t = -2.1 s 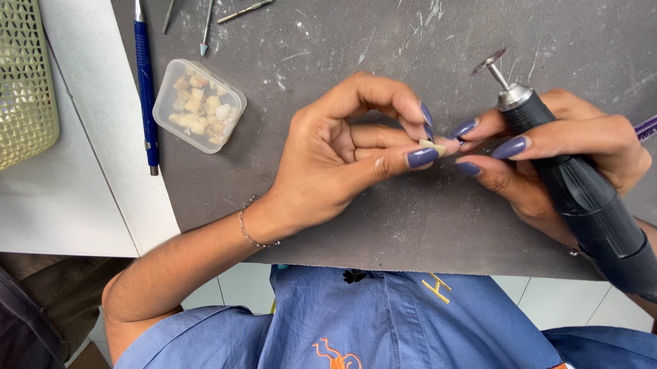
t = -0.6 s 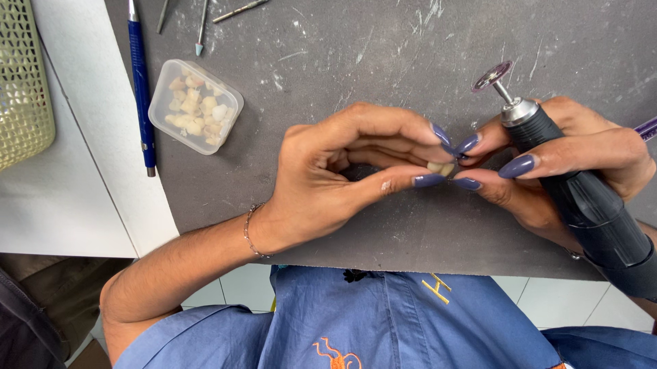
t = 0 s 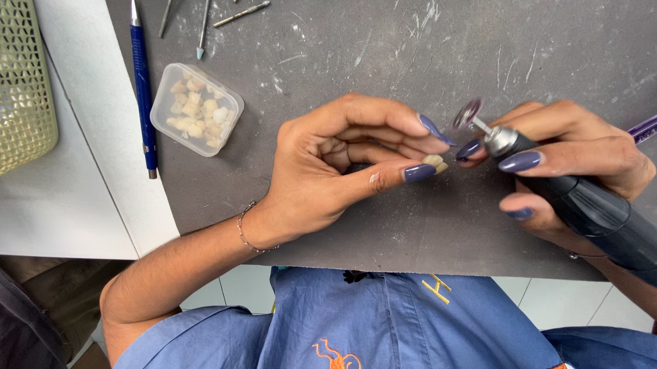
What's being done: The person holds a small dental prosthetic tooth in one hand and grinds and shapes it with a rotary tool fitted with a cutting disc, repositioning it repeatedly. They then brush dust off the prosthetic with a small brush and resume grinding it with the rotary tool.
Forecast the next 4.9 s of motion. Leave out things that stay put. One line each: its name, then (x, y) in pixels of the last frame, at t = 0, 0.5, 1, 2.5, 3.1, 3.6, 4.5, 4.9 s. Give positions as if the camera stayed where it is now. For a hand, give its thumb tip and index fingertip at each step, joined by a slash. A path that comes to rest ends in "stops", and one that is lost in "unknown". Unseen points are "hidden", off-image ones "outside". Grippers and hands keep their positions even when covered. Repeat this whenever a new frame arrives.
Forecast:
small ivory dental prosthetic: (435, 163) (415, 142) (413, 143) (430, 151) (427, 150) (429, 145) (432, 137) (433, 146)
black rotary tool with cutting disc: (587, 207) (596, 203) (604, 212) (602, 222) (597, 220) (591, 211) (604, 156) (603, 158)
left hand: (407, 166)/(409, 129) (398, 149)/(393, 116) (394, 148)/(391, 99) (402, 154)/(406, 97) (398, 151)/(407, 110) (397, 155)/(412, 126) (408, 146)/(428, 131) (406, 154)/(417, 134)
right hand: (503, 207)/(523, 164) (519, 199)/(547, 146) (526, 214)/(548, 168) (517, 203)/(527, 171) (514, 200)/(548, 161) (502, 189)/(547, 140) (522, 119)/(551, 81) (519, 120)/(550, 85)

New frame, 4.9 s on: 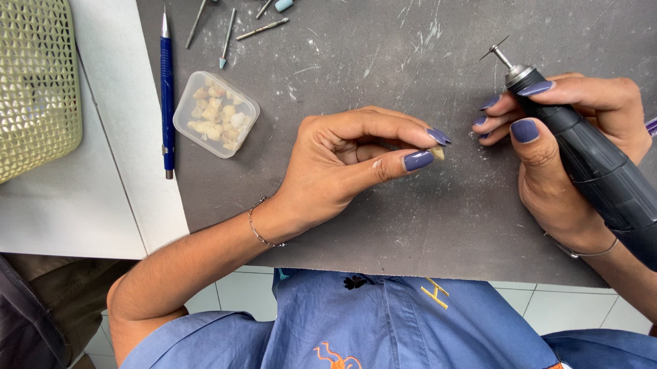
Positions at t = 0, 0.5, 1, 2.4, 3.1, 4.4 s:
small ivory dental prosthetic: (435, 154) (432, 151) (424, 148) (425, 150) (424, 156) (406, 128)
black rotary tool with cutting disc: (593, 166) (591, 170) (596, 169) (594, 207) (595, 214) (601, 181)
left hand: (409, 161)/(420, 142) (406, 158)/(423, 130) (401, 151)/(417, 138) (406, 159)/(411, 128) (403, 155)/(410, 126) (386, 124)/(406, 105)
right hand: (516, 130)/(543, 98) (521, 146)/(545, 110) (533, 149)/(548, 114) (522, 206)/(546, 160) (519, 208)/(543, 169) (530, 161)/(546, 122)

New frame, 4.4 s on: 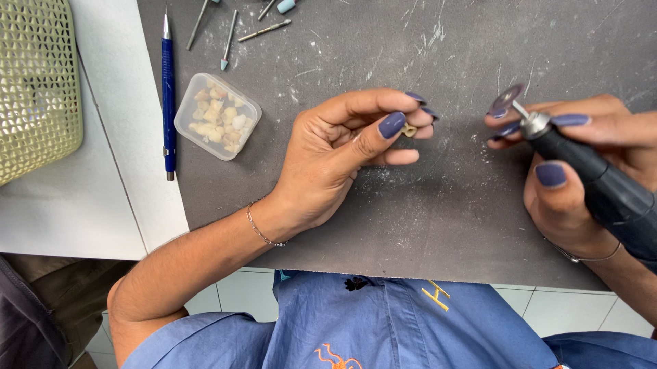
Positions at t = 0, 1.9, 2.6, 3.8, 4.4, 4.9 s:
small ivory dental prosthetic: (409, 130) (416, 119) (414, 127) hidden (404, 98) (413, 108)
black rotary tool with cutting disc: (606, 187) (559, 65) stops
purple toothbrush: (654, 132) (654, 132) (566, 154) (481, 179) (489, 169) (482, 160)
left hand: (389, 126)/(408, 107) (397, 145)/(414, 113) (396, 134)/(405, 112) (414, 152)/(429, 85) (389, 115)/(396, 52) (391, 120)/(413, 81)

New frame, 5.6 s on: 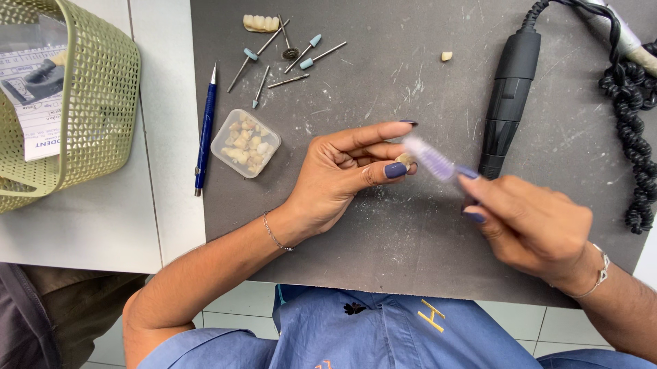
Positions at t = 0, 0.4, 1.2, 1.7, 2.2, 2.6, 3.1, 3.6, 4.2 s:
small ivory dental prosthetic: (406, 161) (408, 161) (423, 184) (422, 188) (425, 192) (424, 190) (420, 177) (416, 174) (414, 171)
purple toothbrush: (474, 195) (487, 175) (483, 223) (484, 241) (483, 245) (483, 243) (499, 213) (504, 193) (501, 187)
left hand: (391, 169)/(402, 128) (393, 169)/(408, 128) (404, 188)/(428, 149) (406, 184)/(427, 147) (413, 191)/(432, 152) (406, 188)/(429, 154) (400, 173)/(424, 162) (402, 175)/(424, 157) (397, 167)/(420, 148)
right hand: (467, 202)/(468, 169) (472, 184)/(477, 147) (471, 237)/(472, 224) (478, 234)/(480, 236) (482, 230)/(474, 232) (480, 229)/(479, 233) (489, 216)/(501, 195) (490, 205)/(496, 178) (488, 198)/(491, 173)

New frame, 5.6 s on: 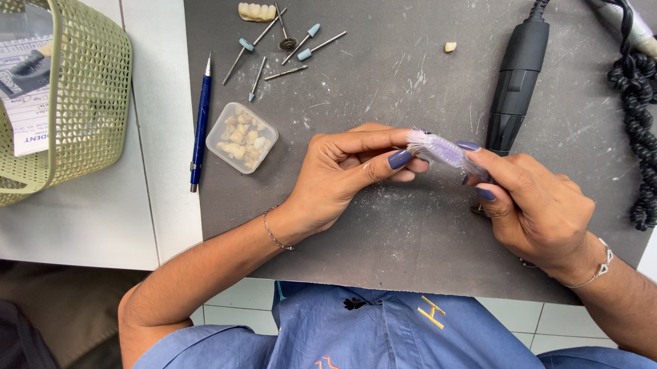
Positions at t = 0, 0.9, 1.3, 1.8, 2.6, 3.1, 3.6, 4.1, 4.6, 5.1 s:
purple toothbrush: (483, 172) (473, 182) (473, 183) (487, 170) (481, 177) (472, 191) (474, 193) (513, 172) (506, 173) (483, 180)
left hand: (394, 160)/(411, 137) (403, 177)/(406, 125) (404, 181)/(412, 122) (404, 181)/(409, 125) (402, 179)/(409, 125) (396, 176)/(403, 124) (393, 178)/(400, 134) (398, 182)/(410, 156) (394, 173)/(404, 154) (393, 170)/(401, 144)
right hand: (470, 182)/(472, 149) (468, 192)/(460, 160) (473, 190)/(462, 160) (479, 181)/(469, 154) (475, 185)/(465, 159) (468, 194)/(458, 167) (469, 193)/(460, 166) (491, 176)/(499, 149) (486, 175)/(495, 150) (469, 187)/(473, 161)

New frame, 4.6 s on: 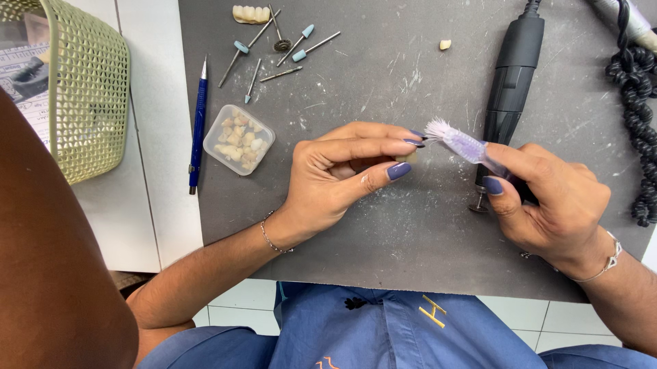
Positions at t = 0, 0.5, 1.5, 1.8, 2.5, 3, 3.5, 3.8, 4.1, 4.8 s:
small ivory dental prosthetic: hidden hidden (408, 173) (409, 173) hidden hidden hidden (381, 132) stops
black rotary tool with cutting disc: (507, 99) (507, 99) (507, 99) (507, 99) (507, 99) (507, 99) (495, 105) (463, 164) (483, 166) (490, 188)
purple toothbrush: (503, 170) (480, 178) (496, 173) (495, 172) (467, 179) (605, 27) (563, 135) stops
left hand: (392, 172)/(402, 152) (391, 169)/(398, 142) (389, 174)/(403, 160) (387, 172)/(406, 160) (396, 175)/(407, 143) (394, 157)/(402, 141) (379, 140)/(399, 113) (436, 195)/(473, 179) (500, 199)/(515, 186) (535, 252)/(496, 230)
right hand: (485, 172)/(494, 147) (469, 185)/(472, 158) (480, 179)/(496, 151) (477, 178)/(491, 151) (477, 182)/(467, 161) (561, 112)/(518, 83) (506, 123)/(485, 114) (453, 154)/(462, 153) (445, 113)/(469, 97) (459, 162)/(478, 144)

